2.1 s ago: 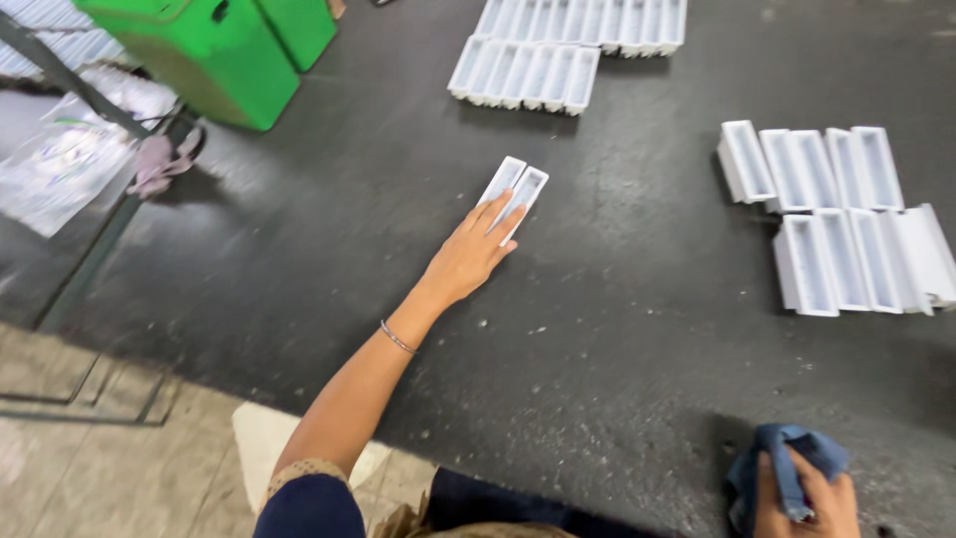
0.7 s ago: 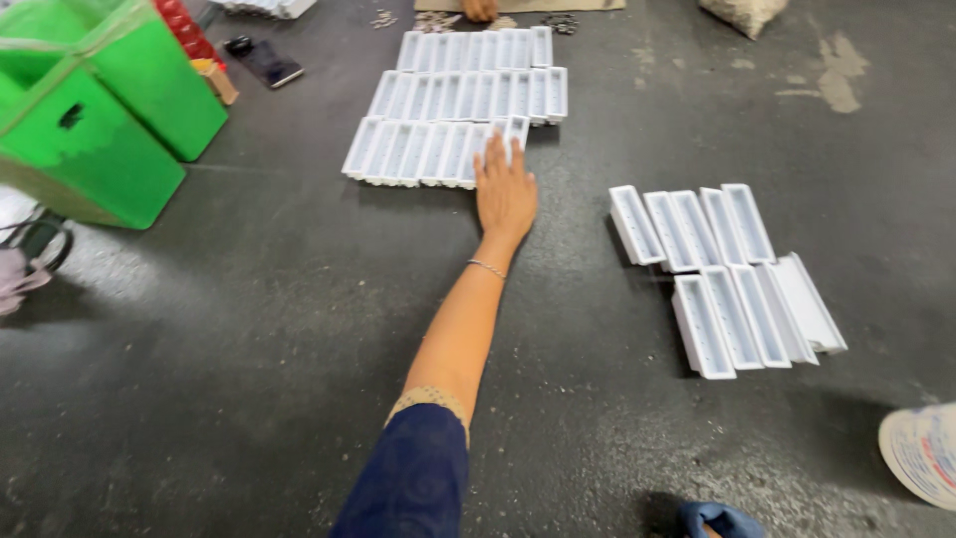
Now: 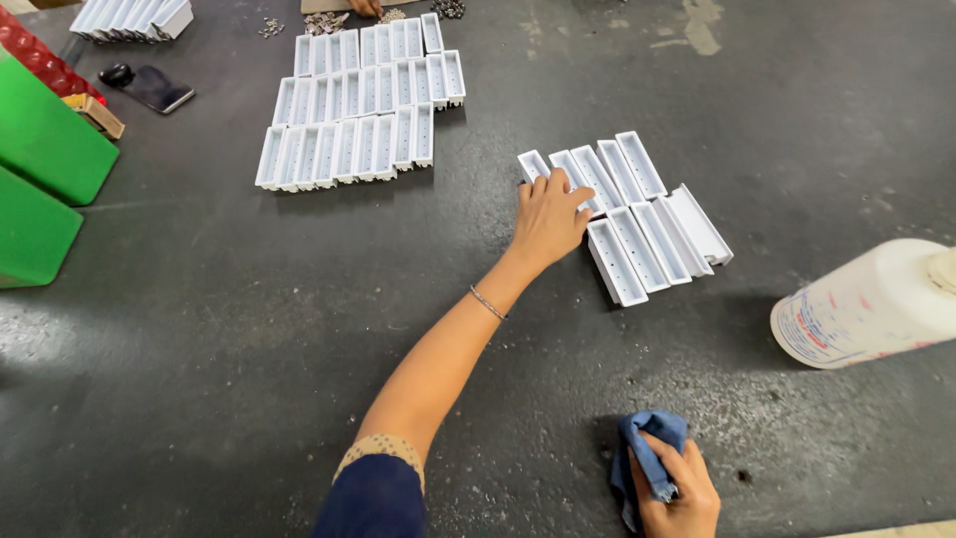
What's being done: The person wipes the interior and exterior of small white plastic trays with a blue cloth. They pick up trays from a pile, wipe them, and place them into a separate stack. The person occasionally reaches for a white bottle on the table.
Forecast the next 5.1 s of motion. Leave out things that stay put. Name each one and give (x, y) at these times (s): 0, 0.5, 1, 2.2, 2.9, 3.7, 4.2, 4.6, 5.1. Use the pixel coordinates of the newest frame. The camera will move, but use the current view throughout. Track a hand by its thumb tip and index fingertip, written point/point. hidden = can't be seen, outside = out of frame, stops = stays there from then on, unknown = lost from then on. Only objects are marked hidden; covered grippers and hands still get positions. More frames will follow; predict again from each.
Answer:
blue cloth: (647, 456) (651, 454) (655, 455) (551, 479) (708, 517) (600, 478) (595, 474) outside (684, 465)
white plastic tray: (539, 176) (537, 187) (481, 392) (473, 410) (464, 416) stops
white plastic tray: (575, 179) (559, 193) (511, 403) (512, 424) (561, 524) (570, 467) (565, 461) (562, 462) (541, 382)
left hand: (585, 215)/(589, 196) (552, 212)/(549, 209) (499, 471)/(503, 453) (497, 483)/(506, 478) (534, 499)/(528, 458) (564, 467)/(550, 415) (557, 461)/(546, 404) (553, 458)/(529, 403) (561, 438)/(577, 414)
right hand: (635, 453)/(642, 432) (638, 449)/(645, 432) (637, 446)/(645, 430) (537, 505)/(538, 489) (682, 508)/(693, 496) (603, 497)/(589, 475) (595, 491)/(582, 475) outside (660, 457)/(676, 458)

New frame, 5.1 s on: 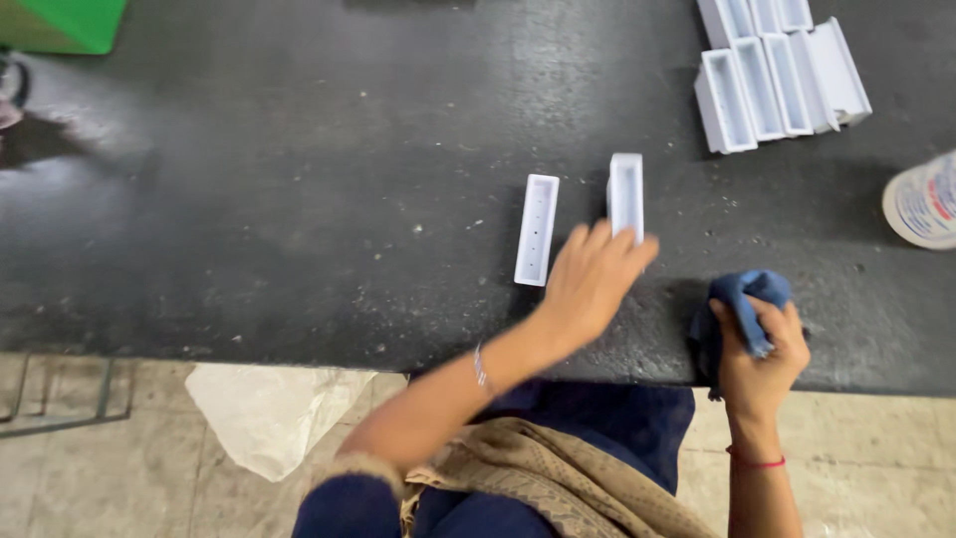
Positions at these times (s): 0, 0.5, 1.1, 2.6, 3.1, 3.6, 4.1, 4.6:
blue cloth: (742, 311) (746, 306) (588, 185) (610, 200) (631, 260) (564, 232) (578, 175) (606, 149)
white plastic tray: (536, 230) (536, 230) (536, 230) (549, 224) (535, 234) (546, 189) (559, 188) (554, 185)
white plastic tray: (626, 202) hidden hidden hidden outside stops
left hand: (627, 267)/(649, 245) (542, 52)/(555, 2) (532, 228)/(524, 195) (581, 237)/(572, 202) (534, 212)/(496, 169) (537, 231)/(537, 193) (542, 219)/(542, 186) (544, 206)/(540, 177)
right hand: (719, 302)/(736, 305) (720, 300)/(735, 299) (573, 196)/(576, 176) (605, 221)/(604, 204) (612, 270)/(622, 248) (570, 253)/(557, 234) (581, 189)/(574, 175) (591, 140)/(608, 127)

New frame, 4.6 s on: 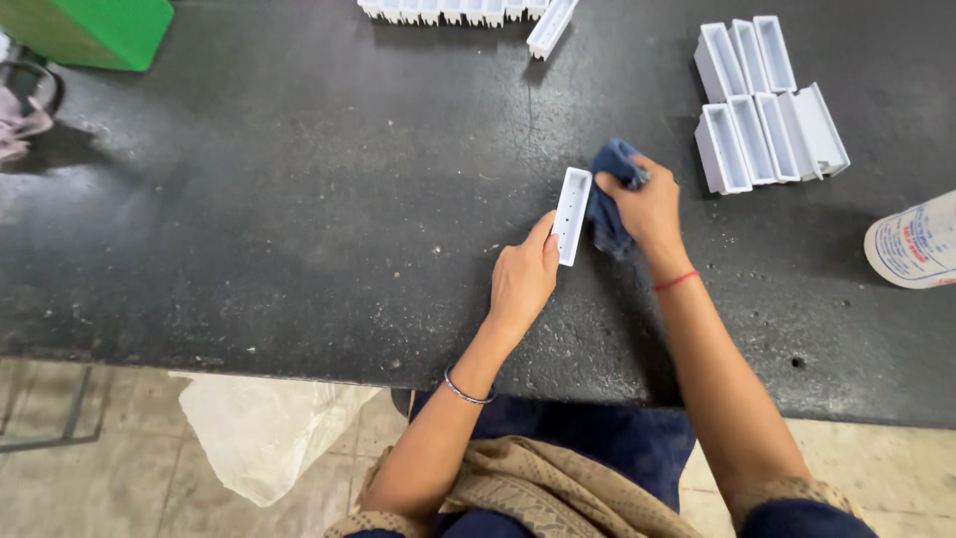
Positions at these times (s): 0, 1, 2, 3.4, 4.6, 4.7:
blue cloth: (614, 187) (655, 195) (649, 203) (636, 221) (659, 194) (663, 197)
white plastic tray: (569, 217) (579, 29) outside outside stops
white plastic tray: (551, 25) (569, 3) outside outside stops
white plastic tray: (721, 61) (721, 61) (721, 61) (715, 42) (527, 223) (501, 214)
white plastic tray: (750, 57) (750, 57) (750, 57) (736, 50) (557, 223) (557, 223)
left hand: (556, 236)/(553, 209) (592, 68)/(600, 15) outside (752, 45)/(749, 19) (515, 229)/(505, 212) (494, 222)/(483, 207)
right hand: (600, 178)/(615, 167) (641, 186)/(646, 179) (636, 192)/(642, 186) (624, 193)/(630, 170) (646, 186)/(657, 179) (650, 187)/(661, 180)

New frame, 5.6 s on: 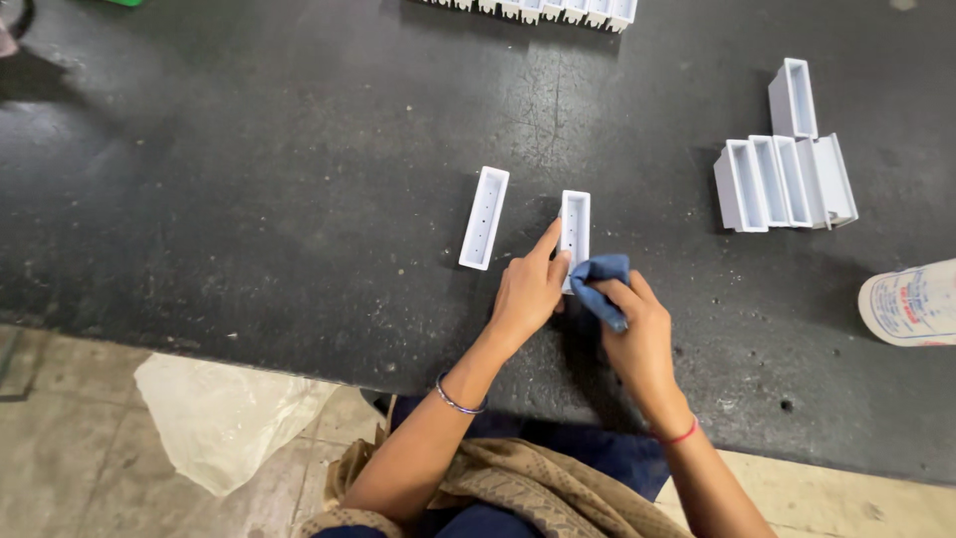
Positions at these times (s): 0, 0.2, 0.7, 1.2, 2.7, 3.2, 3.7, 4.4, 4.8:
blue cloth: (600, 285) (597, 216) (588, 248) (600, 203) (646, 235) (648, 286) (612, 281) (610, 268) (597, 207)
white plastic tray: (575, 241) (574, 236) (576, 234) (578, 241) (578, 259) (583, 279) (579, 267) stops
left hand: (566, 254)/(561, 214) (566, 252)/(564, 213) (559, 252)/(564, 209) (569, 249)/(565, 214) (618, 263)/(612, 231) (599, 241)/(605, 217) (566, 217)/(563, 216) stops
right hand: (606, 301)/(596, 283) (601, 233)/(594, 215) (600, 274)/(586, 247) (605, 216)/(591, 197) (630, 249)/(643, 233) (626, 295)/(641, 278) (590, 296)/(601, 278) (589, 280)/(605, 278) (577, 217)/(596, 220)

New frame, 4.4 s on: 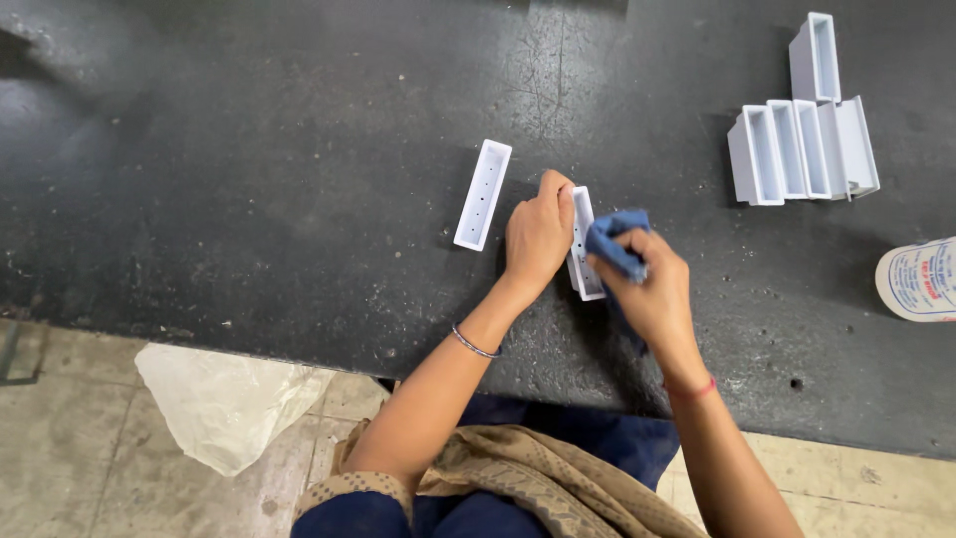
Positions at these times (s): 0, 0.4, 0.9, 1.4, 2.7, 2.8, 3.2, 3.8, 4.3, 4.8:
blue cloth: (617, 245) (604, 180) (653, 337) (689, 252) (712, 305) (711, 315) (626, 291) (537, 214) (608, 286) (588, 241)
white plastic tray: (482, 194) (482, 194) (482, 194) (482, 194) (482, 194) (482, 194) (487, 191) (504, 230) (517, 249) (513, 250)
white plastic tray: (586, 244) (585, 245) (579, 252) (590, 255) (638, 193) (653, 184) stops
left hand: (572, 188)/(565, 187) (572, 188)/(565, 185) (609, 193)/(608, 195) (618, 265)/(597, 214) (672, 195)/(642, 141) (678, 185)/(639, 127) (482, 177)/(467, 147) (499, 216)/(494, 183) (523, 232)/(536, 222) (531, 231)/(522, 231)
right hand: (595, 258)/(612, 256) (582, 191)/(602, 194) (629, 340)/(639, 343) (664, 248)/(679, 239) (687, 297)/(697, 287) (688, 304)/(697, 294) (600, 296)/(610, 281) (523, 230)/(530, 221) (590, 287)/(599, 277) (566, 258)/(580, 246)

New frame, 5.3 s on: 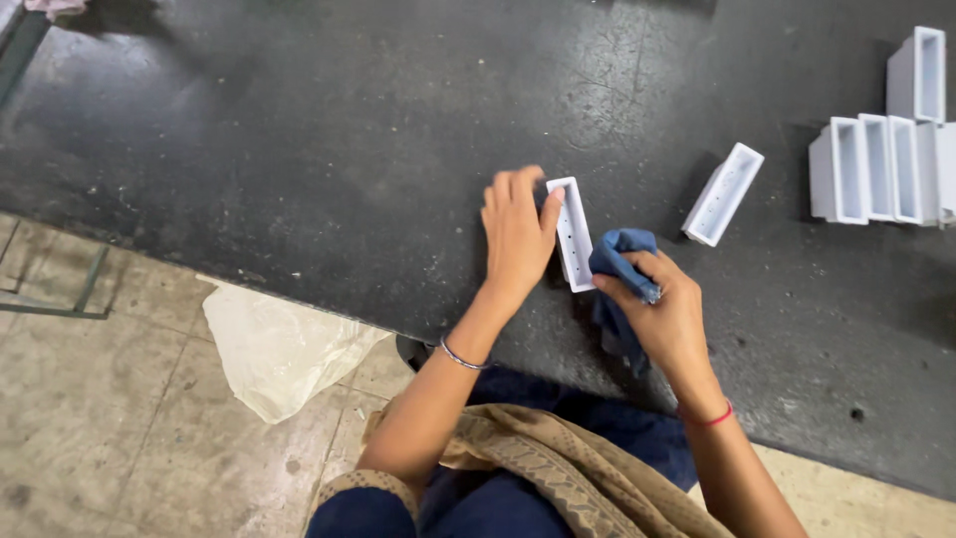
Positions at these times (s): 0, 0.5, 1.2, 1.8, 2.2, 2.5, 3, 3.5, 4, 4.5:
blue cloth: (623, 278) (593, 166) (705, 297) (656, 235) (752, 323) (812, 318) outside (938, 211) (887, 226) (890, 236)
white plastic tray: (572, 235) (573, 235) (609, 260) (607, 270) (658, 187) (702, 175) (740, 172) (797, 23) outside outside
white plastic tray: (724, 194) (724, 194) (724, 194) (724, 194) (724, 194) (724, 194) (736, 192) (807, 42) outside outside
left hand: (558, 193)/(546, 175) (560, 190)/(556, 185) (628, 252)/(618, 227) (606, 286)/(610, 247) (657, 197)/(648, 156) (683, 166)/(672, 127) (693, 247)/(734, 203) (772, 96)/(815, 49) outside outside
right hand: (600, 281)/(616, 261) (571, 177)/(589, 170) (683, 288)/(693, 282) (637, 249)/(651, 237) (729, 311)/(741, 306) (802, 296)/(811, 297) outside (944, 186)/(948, 204) (878, 208)/(893, 213) (888, 215)/(896, 220)

